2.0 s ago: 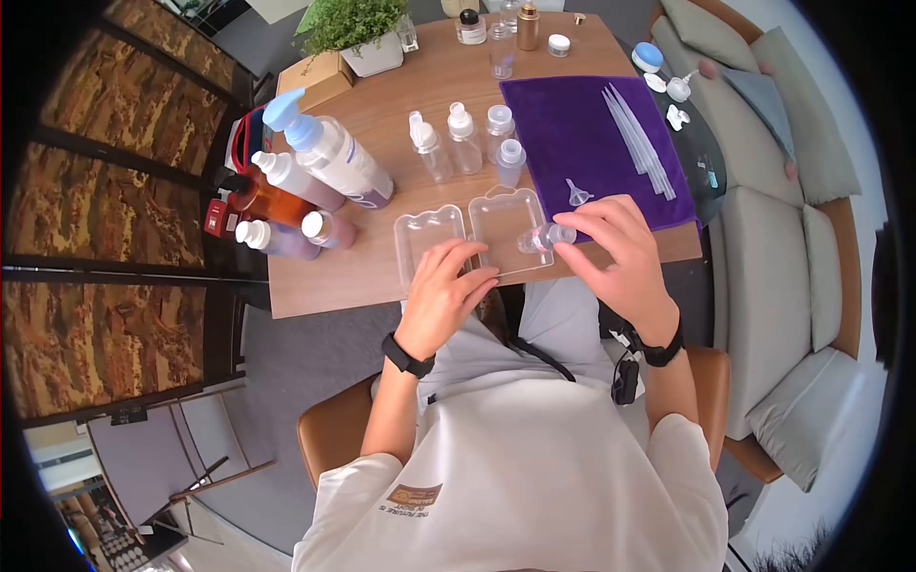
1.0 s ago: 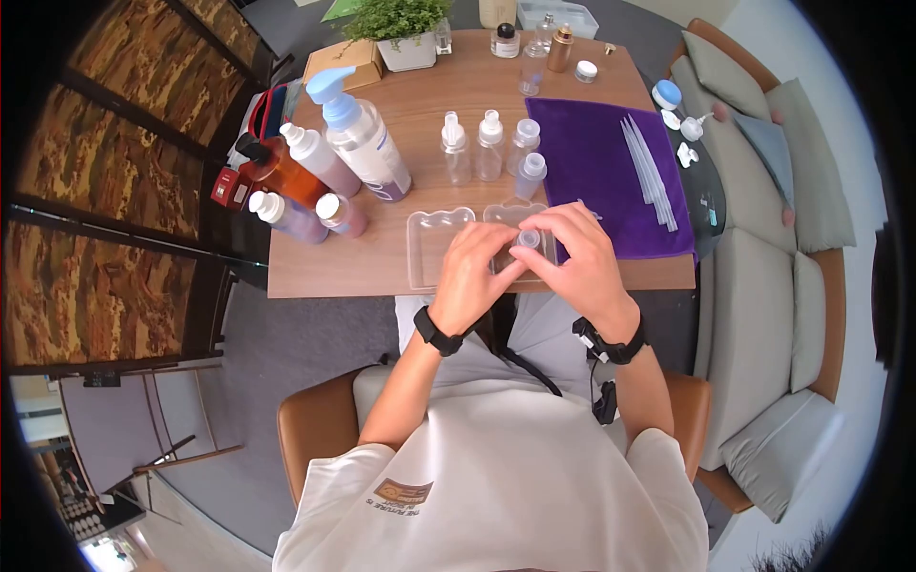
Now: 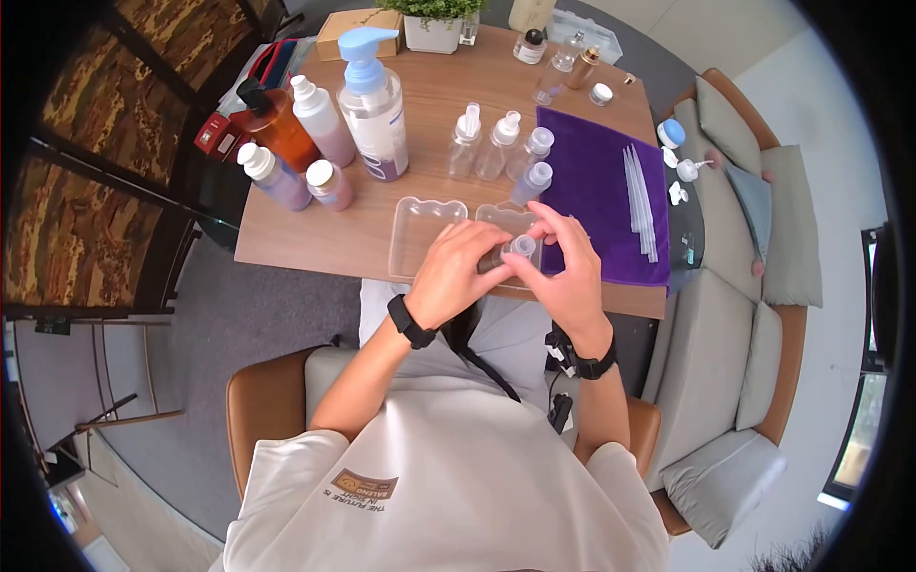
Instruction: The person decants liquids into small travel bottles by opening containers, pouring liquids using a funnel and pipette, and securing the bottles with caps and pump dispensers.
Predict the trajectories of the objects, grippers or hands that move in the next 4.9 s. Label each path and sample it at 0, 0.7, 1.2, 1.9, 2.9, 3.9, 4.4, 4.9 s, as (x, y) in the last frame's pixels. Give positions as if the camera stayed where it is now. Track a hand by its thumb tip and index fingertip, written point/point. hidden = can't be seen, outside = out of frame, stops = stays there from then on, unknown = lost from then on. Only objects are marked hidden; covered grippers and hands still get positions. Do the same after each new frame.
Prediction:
small translucent bottle cap: (524, 246) (524, 245) (523, 245) (607, 225) (604, 232) stops
left hand: (511, 268)/(505, 240) (509, 267)/(505, 240) (510, 269)/(504, 242) (516, 270)/(508, 242) (522, 256)/(515, 230) (410, 241)/(406, 222) (411, 241)/(405, 227) (409, 245)/(404, 232)
right hand: (523, 257)/(531, 208) (508, 261)/(528, 202) (514, 257)/(532, 202) (605, 235)/(613, 213) (613, 244)/(622, 226) (542, 269)/(550, 251) (537, 268)/(545, 252) (534, 269)/(544, 253)

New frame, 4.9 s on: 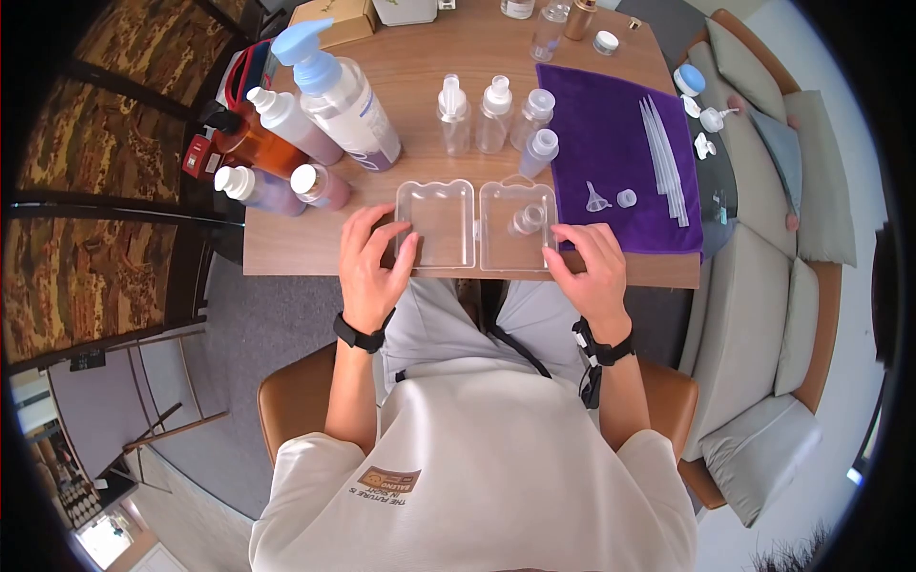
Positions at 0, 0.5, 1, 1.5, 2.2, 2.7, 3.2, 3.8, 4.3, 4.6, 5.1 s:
small clear funnel: (595, 200) (595, 200) (595, 200) (591, 201) (590, 201) (580, 215) (557, 222) (537, 211) stops
short pink bottle with blue label: (325, 189) (325, 189) (325, 189) (325, 189) (325, 189) (325, 189) (325, 189) (325, 189) (325, 189) (322, 188) (332, 212)
shiny gold screw cap: (305, 179) (305, 179) (305, 179) (305, 179) (305, 179) (305, 179) (305, 179) (305, 179) (305, 179) (305, 178) (325, 197)
left hand: (410, 238)/(403, 225) (408, 236)/(403, 225) (400, 236)/(395, 217) (404, 236)/(395, 218) (402, 237)/(393, 219) (404, 237)/(393, 219) (404, 238)/(392, 219) (401, 238)/(394, 220) (338, 211)/(282, 183) (339, 196)/(290, 174) (356, 213)/(317, 193)
right hand: (551, 248)/(559, 231) (550, 249)/(558, 230) (619, 219)/(622, 207) (613, 215)/(615, 211) (606, 215)/(609, 210) (593, 233)/(587, 232) (576, 236)/(571, 235) (596, 221)/(585, 230) (605, 225)/(591, 239) (604, 228)/(590, 240) (595, 232)/(583, 240)

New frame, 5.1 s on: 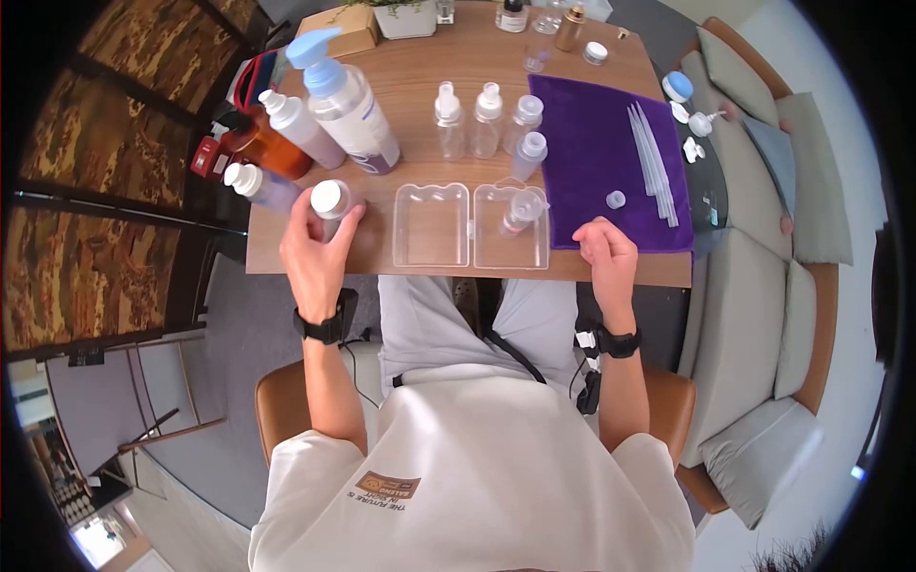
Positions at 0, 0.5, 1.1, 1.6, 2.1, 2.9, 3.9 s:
short pink bottle with blue label: (334, 212) (473, 305) (497, 316) (492, 321) (493, 319) (489, 315) (489, 304)
shiny gold screw cap: (328, 196) (476, 305) (515, 316) (510, 320) (509, 313) (502, 314) (581, 243)
left hand: (356, 211)/(320, 192) (486, 324)/(464, 283) (505, 336)/(500, 295) (504, 337)/(497, 297) (503, 336)/(496, 293) (500, 332)/(489, 289) (496, 323)/(482, 276)
right hand: (584, 230)/(573, 238) (520, 310)/(536, 286) (495, 331)/(519, 298) (502, 344)/(505, 302) (498, 341)/(496, 303) (495, 332)/(492, 300) (577, 262)/(584, 224)

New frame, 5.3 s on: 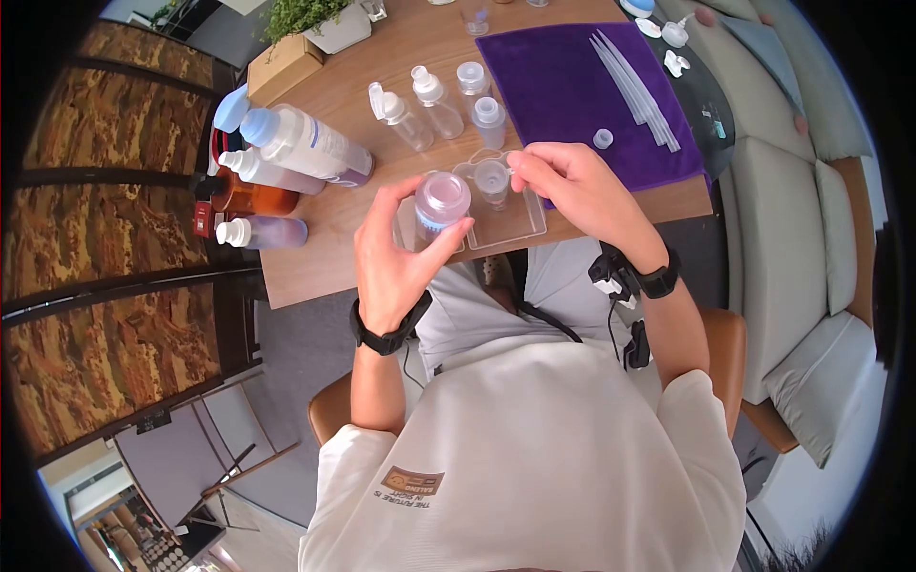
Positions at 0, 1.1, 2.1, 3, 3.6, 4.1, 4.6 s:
short pink bottle with blue label: (439, 204) (436, 198) hidden (434, 192) (435, 190) (430, 190) (425, 190)
left hand: (464, 223)/(425, 183) (456, 214)/(430, 163) unknown

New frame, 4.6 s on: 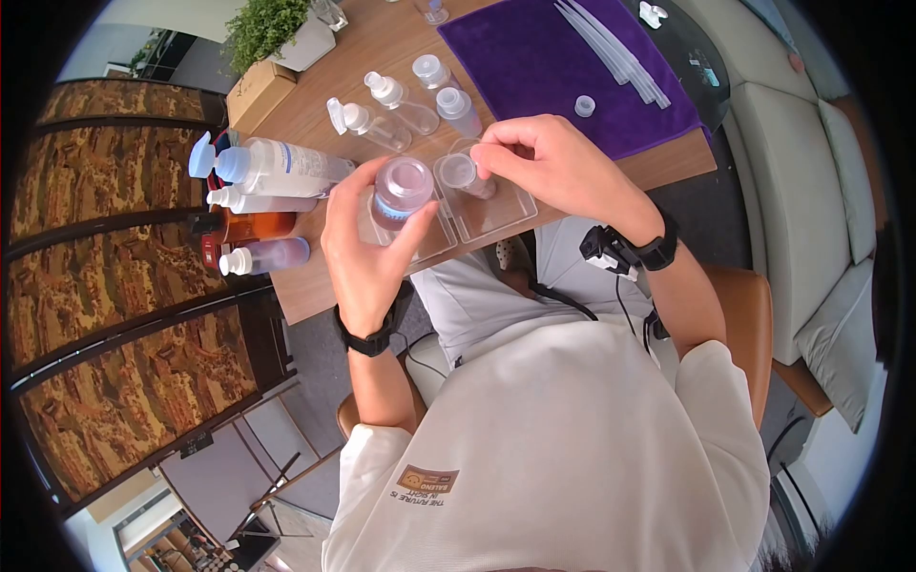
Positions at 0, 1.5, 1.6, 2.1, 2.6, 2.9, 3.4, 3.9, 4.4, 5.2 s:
short pink bottle with blue label: (399, 194) (397, 220) stops
shiny gold screw cap: hidden (549, 154) (549, 154) (549, 154) (549, 154) (549, 154) (549, 154) (549, 154) (549, 154) (483, 123)
left hand: (426, 206)/(382, 163) (375, 238)/(367, 207) (339, 243)/(360, 210) (320, 242)/(359, 215) (327, 239)/(365, 215) (332, 237)/(365, 218) (342, 237)/(368, 213) (384, 240)/(369, 210) (405, 244)/(373, 209) (404, 248)/(372, 213)
right hand: (477, 156)/(495, 176) (584, 130)/(581, 159) (590, 127)/(586, 158) (595, 126)/(592, 156) (590, 128)/(586, 157) (588, 129)/(585, 158) (589, 131)/(587, 161) (590, 135)/(588, 166) (557, 159)/(555, 146) (481, 173)/(441, 135)

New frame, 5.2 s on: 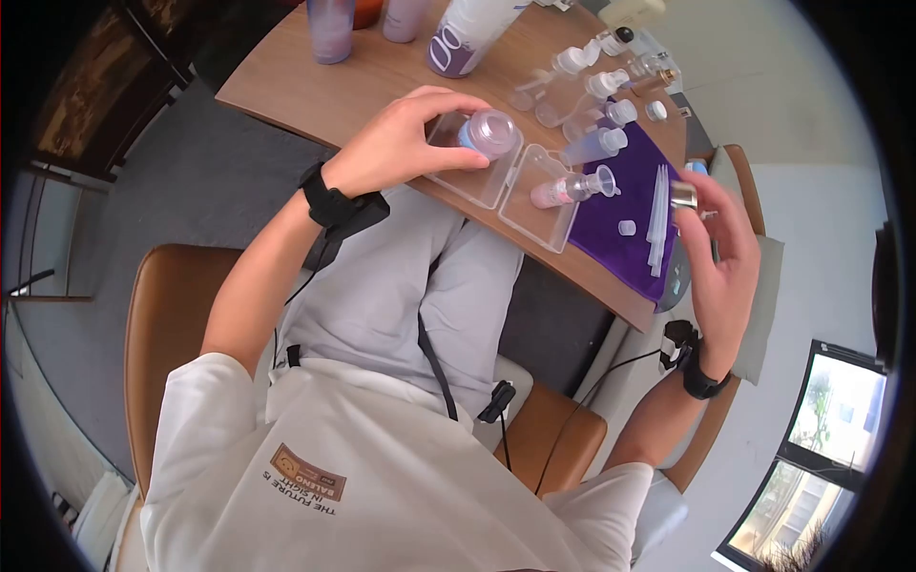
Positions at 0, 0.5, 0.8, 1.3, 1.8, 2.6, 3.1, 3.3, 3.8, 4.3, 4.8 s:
short pink bottle with blue label: (485, 136) (484, 134) (482, 134) (478, 133) (489, 135) (476, 115) (399, 72) (399, 65) (396, 47) stops
shiny gold screw cap: (684, 196) (515, 122) (507, 120) (502, 124) (504, 125) (482, 83) (404, 48) (404, 41) (404, 20) stops
left hand: (482, 165)/(485, 112) (480, 167)/(486, 110) (480, 169)/(485, 109) (480, 166)/(479, 109) (484, 163)/(486, 112) (481, 133)/(472, 86) (411, 85)/(398, 46) (407, 82)/(394, 34) (387, 64)/(400, 12) (387, 60)/(397, 6) (545, 198)/(560, 158)
right hand: (672, 215)/(683, 177) (528, 141)/(511, 103) (520, 133)/(506, 105) (508, 136)/(505, 112) (609, 127)/(608, 84) (623, 236)/(610, 233) stops

